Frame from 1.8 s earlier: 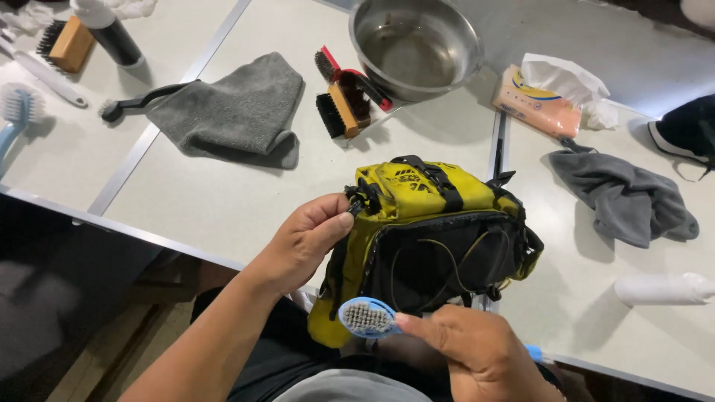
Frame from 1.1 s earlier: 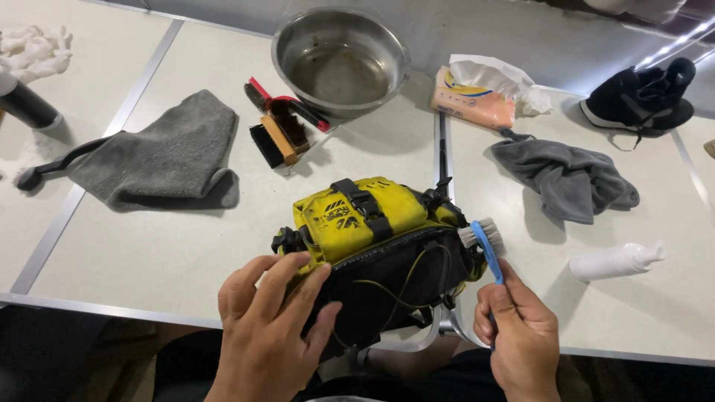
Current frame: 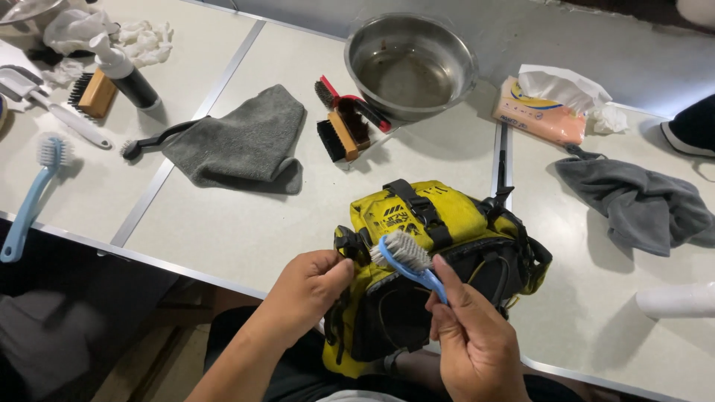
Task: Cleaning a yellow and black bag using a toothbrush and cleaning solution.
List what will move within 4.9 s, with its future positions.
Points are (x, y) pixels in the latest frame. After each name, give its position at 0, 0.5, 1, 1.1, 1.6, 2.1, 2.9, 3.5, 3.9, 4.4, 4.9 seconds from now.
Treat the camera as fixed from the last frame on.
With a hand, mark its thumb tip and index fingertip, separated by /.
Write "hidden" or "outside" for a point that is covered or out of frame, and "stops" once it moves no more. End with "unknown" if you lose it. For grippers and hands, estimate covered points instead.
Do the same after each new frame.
yellow and black bag: (436, 266) (430, 262) (430, 264) (425, 262) (425, 265) (420, 281) (409, 282) (408, 276) (403, 270) (394, 292) (401, 292)
blue long-handled scrub brush: (436, 285) (418, 306) (405, 302) (420, 323) (447, 293) (443, 272) (467, 251) (437, 294) (430, 300) (438, 243) (418, 208)
left hand: (352, 258)/(335, 286) (355, 279)/(354, 296) (350, 267)/(352, 281) (347, 261)/(347, 277) (345, 305)/(330, 301) (348, 257)/(333, 286) (362, 247)/(357, 277) (356, 249)/(364, 275) (351, 247)/(345, 273) (347, 254)/(360, 272) (349, 257)/(359, 277)
right hand: (436, 308)/(440, 259) (439, 322)/(419, 279) (436, 329)/(403, 283) (443, 344)/(415, 299) (449, 298)/(429, 299) (433, 272)/(440, 306) (443, 267)/(473, 301) (417, 282)/(456, 309) (403, 304)/(441, 329) (426, 256)/(419, 238) (433, 213)/(391, 215)

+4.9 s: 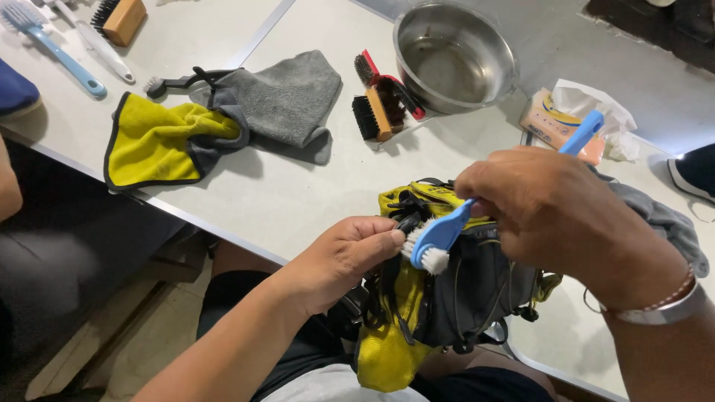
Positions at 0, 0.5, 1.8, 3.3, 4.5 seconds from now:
yellow and black bag: (452, 277) (448, 273) (446, 266) (440, 253) (422, 268)
blue long-handled scrub brush: (486, 199) (485, 180) (504, 169) (566, 314) (555, 334)
left hand: (404, 236)/(409, 257) (400, 237)/(392, 261) (389, 227)/(389, 248) (369, 218)/(386, 232) (332, 254)/(325, 247)
right hand: (498, 205)/(458, 201) (464, 182)/(474, 207) (467, 194)/(470, 223) (564, 301)/(560, 297) (522, 309)/(532, 292)

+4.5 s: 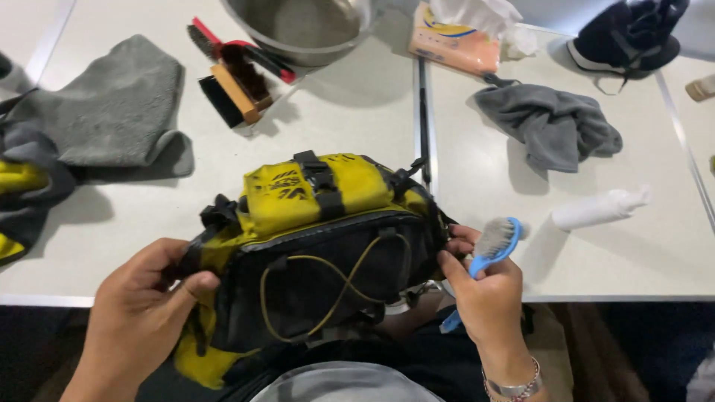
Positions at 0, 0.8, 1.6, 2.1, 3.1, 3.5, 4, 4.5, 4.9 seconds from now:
yellow and black bag: (322, 251) (299, 226) (299, 246) (334, 220) (300, 234) (307, 229) (298, 228) (296, 223) (293, 222)
blue long-handled scrub brush: (478, 268) (433, 249) (443, 295) (409, 359) (406, 243) (415, 261) (416, 294) (419, 245) (412, 280)
left hand: (211, 273)/(201, 269) (166, 181)/(176, 173) (174, 189)/(183, 175) (399, 323)/(428, 279) (335, 327)/(333, 333) (347, 309)/(337, 336) (350, 303)/(337, 329) (350, 305)/(330, 329) (348, 308)/(328, 333)
right hand: (441, 254)/(448, 232) (412, 250)/(411, 261) (400, 310)/(406, 292) (393, 334)/(386, 291) (393, 260)/(389, 256) (417, 278)/(419, 227) (420, 285)/(394, 280) (426, 254)/(390, 226) (418, 276)/(389, 262)

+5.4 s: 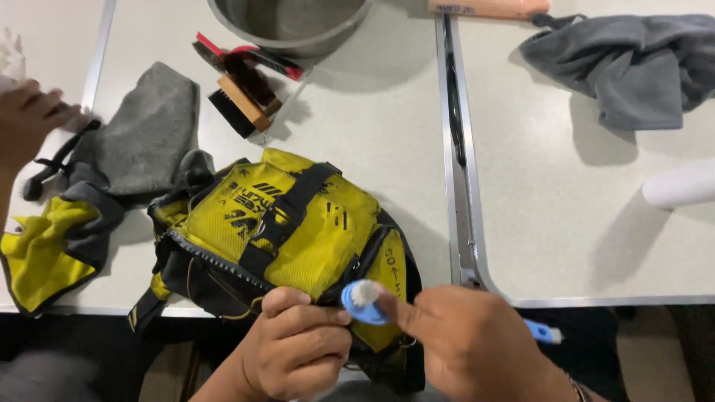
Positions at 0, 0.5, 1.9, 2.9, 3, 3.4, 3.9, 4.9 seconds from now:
yellow and black bag: (285, 251) (285, 254) (291, 245) (276, 252) (275, 252) (270, 252) (277, 253) (279, 257)
blue long-handled scrub brush: (430, 315) (438, 323) (570, 193) (570, 193) (570, 193) (570, 193) (570, 193) (556, 176)
white pump bottle: (681, 185) (681, 185) (681, 185) (425, 281) (423, 286) (419, 289) (491, 249) (705, 190)
left hand: (348, 343)/(327, 369) (342, 343)/(327, 368) (329, 322)/(343, 338) (337, 340)/(334, 364) (337, 341)/(333, 364) (334, 340)/(329, 364) stops
right hand: (424, 300)/(389, 278) (430, 309)/(381, 267) (687, 200)/outside (413, 319)/(398, 253) (413, 322)/(393, 258) (414, 321)/(391, 263) (463, 279)/(511, 191) (558, 195)/(557, 172)

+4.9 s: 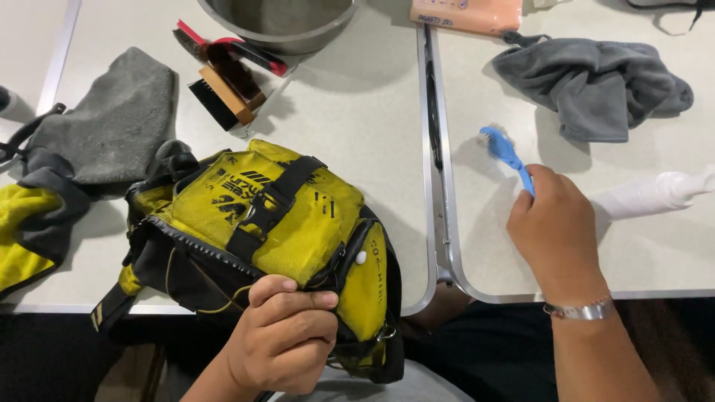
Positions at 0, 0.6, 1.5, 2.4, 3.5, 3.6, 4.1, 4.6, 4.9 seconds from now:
blue long-handled scrub brush: (525, 179) (419, 292) (403, 305) (422, 295) (409, 315) (412, 264) (420, 305) (411, 266) (407, 279)
left hand: (317, 329)/(316, 353) (325, 330)/(319, 352) stops
right hand: (527, 196)/(526, 176) (414, 311)/(415, 269) (403, 321)/(401, 276) (419, 313)/(419, 268) (411, 316)/(406, 282) (415, 291)/(410, 258) (419, 317)/(415, 274) (415, 297)/(413, 260) (413, 306)/(404, 271)

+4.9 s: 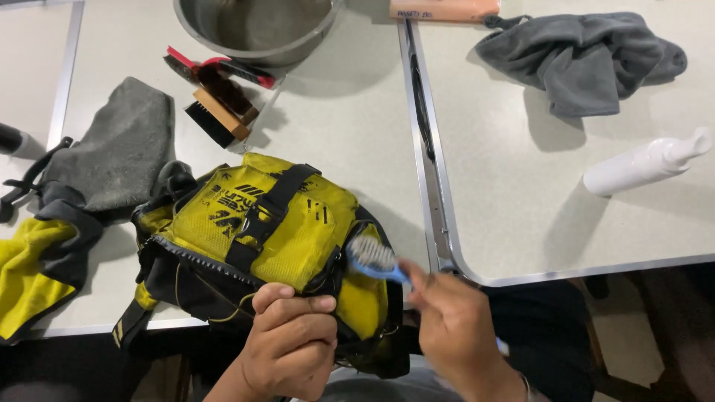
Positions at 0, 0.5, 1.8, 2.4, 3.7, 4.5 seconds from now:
yellow and black bag: (268, 252) (264, 255) (261, 256) (267, 269) stops
blue long-handled scrub brush: (404, 276) (409, 306) (407, 332) (451, 262) (417, 250) (422, 253)
left hand: (329, 333)/(321, 361) (325, 333)/(319, 356) (315, 335)/(315, 358) (328, 355)/(335, 372) (338, 342)/(341, 310) (340, 362)/(343, 318)
right hand: (412, 302)/(400, 269) (404, 316)/(393, 281) (407, 330)/(391, 312) (453, 275)/(434, 271) (408, 250)/(417, 275) (410, 256)/(415, 272)

